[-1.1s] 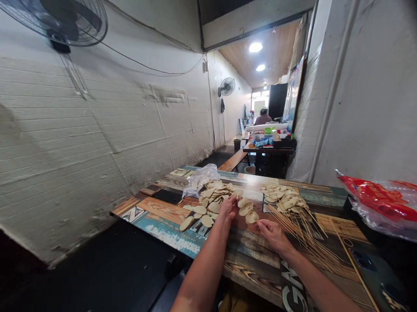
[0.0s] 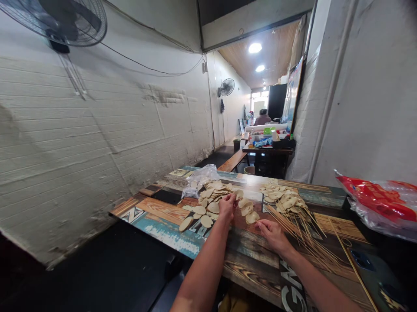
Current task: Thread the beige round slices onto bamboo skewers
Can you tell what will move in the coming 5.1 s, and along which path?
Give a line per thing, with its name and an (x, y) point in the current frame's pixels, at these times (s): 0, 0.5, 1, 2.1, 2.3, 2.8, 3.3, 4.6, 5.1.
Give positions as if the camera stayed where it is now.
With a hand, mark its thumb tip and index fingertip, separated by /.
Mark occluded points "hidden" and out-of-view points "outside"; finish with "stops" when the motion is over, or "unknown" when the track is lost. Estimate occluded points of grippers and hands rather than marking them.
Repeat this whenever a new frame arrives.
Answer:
bamboo skewer with beige slices: (250, 214) (250, 214) (248, 214) (249, 215) (249, 216) (255, 210) (279, 201) hidden hidden
left hand: (238, 192)/(235, 194) (239, 192)/(237, 195) (236, 193)/(234, 195) (239, 192)/(238, 192) (239, 192)/(239, 193) (250, 198)/(249, 196) (246, 200)/(244, 199) (215, 198)/(215, 194) (217, 195)/(214, 188)
right hand: (256, 222)/(253, 229) (257, 222)/(253, 228) (256, 222)/(252, 227) (255, 222)/(252, 228) (255, 221)/(252, 228) (257, 218)/(255, 224) (282, 205)/(281, 212) (315, 245)/(314, 253) (281, 235)/(281, 237)

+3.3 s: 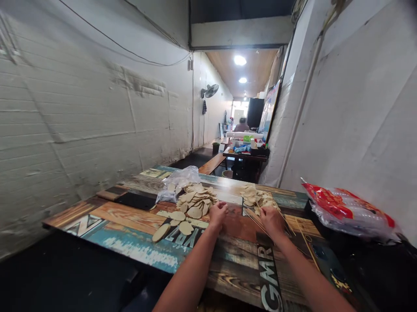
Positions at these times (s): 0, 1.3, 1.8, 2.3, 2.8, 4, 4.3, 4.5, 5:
round beige slice: hidden hidden hidden (219, 192) (230, 199) (236, 199) stops
left hand: (229, 204)/(226, 204) (196, 203)/(196, 198) (199, 199)/(195, 192) (220, 193)/(217, 192) (231, 199)/(229, 197) (236, 201)/(234, 196) (237, 200)/(234, 196) stops
right hand: (261, 208)/(259, 215) (286, 243)/(285, 250) (260, 237)/(259, 238) unknown

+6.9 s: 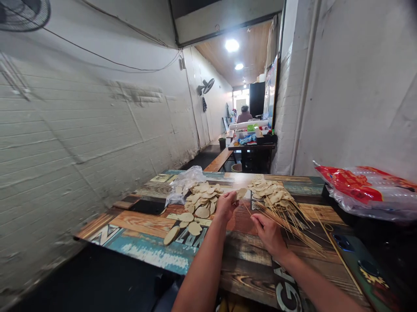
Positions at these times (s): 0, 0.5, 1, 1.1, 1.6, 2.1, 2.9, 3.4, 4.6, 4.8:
thin bamboo skewer: (250, 212) (250, 212) (251, 211) (251, 210) (248, 213) (250, 211) (250, 209) (249, 209) (242, 218) (242, 219)
round beige slice: (241, 193) (241, 193) (244, 195) (244, 194) (243, 197) (249, 200) (249, 204) (246, 206) (241, 215) (241, 217)
long oval beige slice: (171, 235) (171, 235) (171, 235) (171, 235) (171, 235) (171, 235) (171, 235) (172, 232) (222, 194) (223, 194)
left hand: (238, 191)/(236, 193) (239, 191)/(236, 193) (241, 191)/(239, 194) (238, 189)/(239, 192) (239, 190)/(243, 192) (246, 196)/(247, 196) (235, 195)/(236, 197) (176, 235)/(173, 228) (223, 192)/(220, 192) (224, 193)/(222, 192)
right hand: (254, 217)/(249, 220) (253, 217)/(248, 219) (253, 213)/(249, 218) (252, 213)/(248, 218) (250, 216)/(247, 224) (251, 214)/(250, 223) (252, 213)/(251, 218) (252, 216)/(250, 220) (249, 225)/(246, 233) (248, 225)/(246, 234)

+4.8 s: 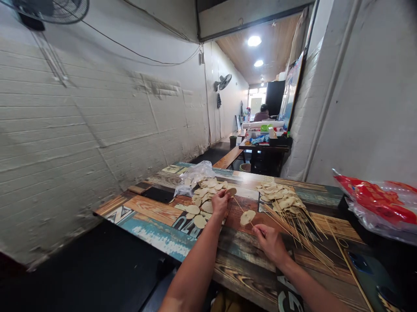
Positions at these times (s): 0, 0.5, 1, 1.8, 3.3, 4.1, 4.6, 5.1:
thin bamboo skewer: (248, 219) (249, 218) (248, 217) (247, 218) (248, 212) (253, 213) stops
round beige slice: (248, 218) (248, 217) (248, 216) (246, 217) (247, 209) (253, 209) stops
long oval beige slice: (231, 192) (234, 194) (234, 194) (231, 194) (238, 191) (247, 205) stops
left hand: (232, 191)/(230, 190) (234, 195)/(235, 192) (235, 191)/(233, 194) (231, 190)/(229, 192) (234, 186)/(236, 189) (247, 196)/(247, 199) (249, 196)/(249, 199) (235, 194)/(233, 195)
right hand: (254, 227)/(251, 235) (254, 225)/(250, 234) (254, 226)/(250, 233) (255, 226)/(250, 229) (254, 220)/(250, 222) (255, 220)/(252, 227) (255, 218)/(255, 229) (256, 217)/(254, 223)

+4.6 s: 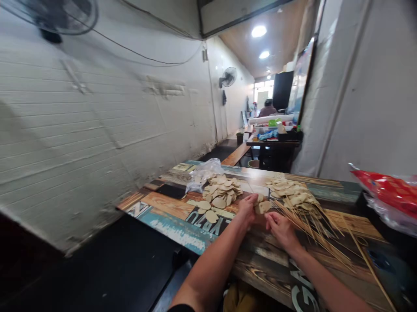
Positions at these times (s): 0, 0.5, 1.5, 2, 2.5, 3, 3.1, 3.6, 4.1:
thin bamboo skewer: (265, 208) (263, 207) (261, 208) (257, 215) stops
round beige slice: (265, 207) (263, 206) (262, 208) (258, 216) stops
long oval beige slice: (260, 200) (257, 199) (256, 200) (251, 208) stops
left hand: (258, 192)/(257, 196) (243, 191)/(242, 191) (239, 186)/(236, 188) (235, 183)/(233, 185) (236, 181)/(235, 184) (237, 184)/(236, 186) stops
right hand: (264, 213)/(264, 224) (265, 213)/(263, 219) (266, 215)/(262, 221) (263, 222)/(259, 231) (264, 222)/(259, 230) (264, 220)/(260, 229) stops

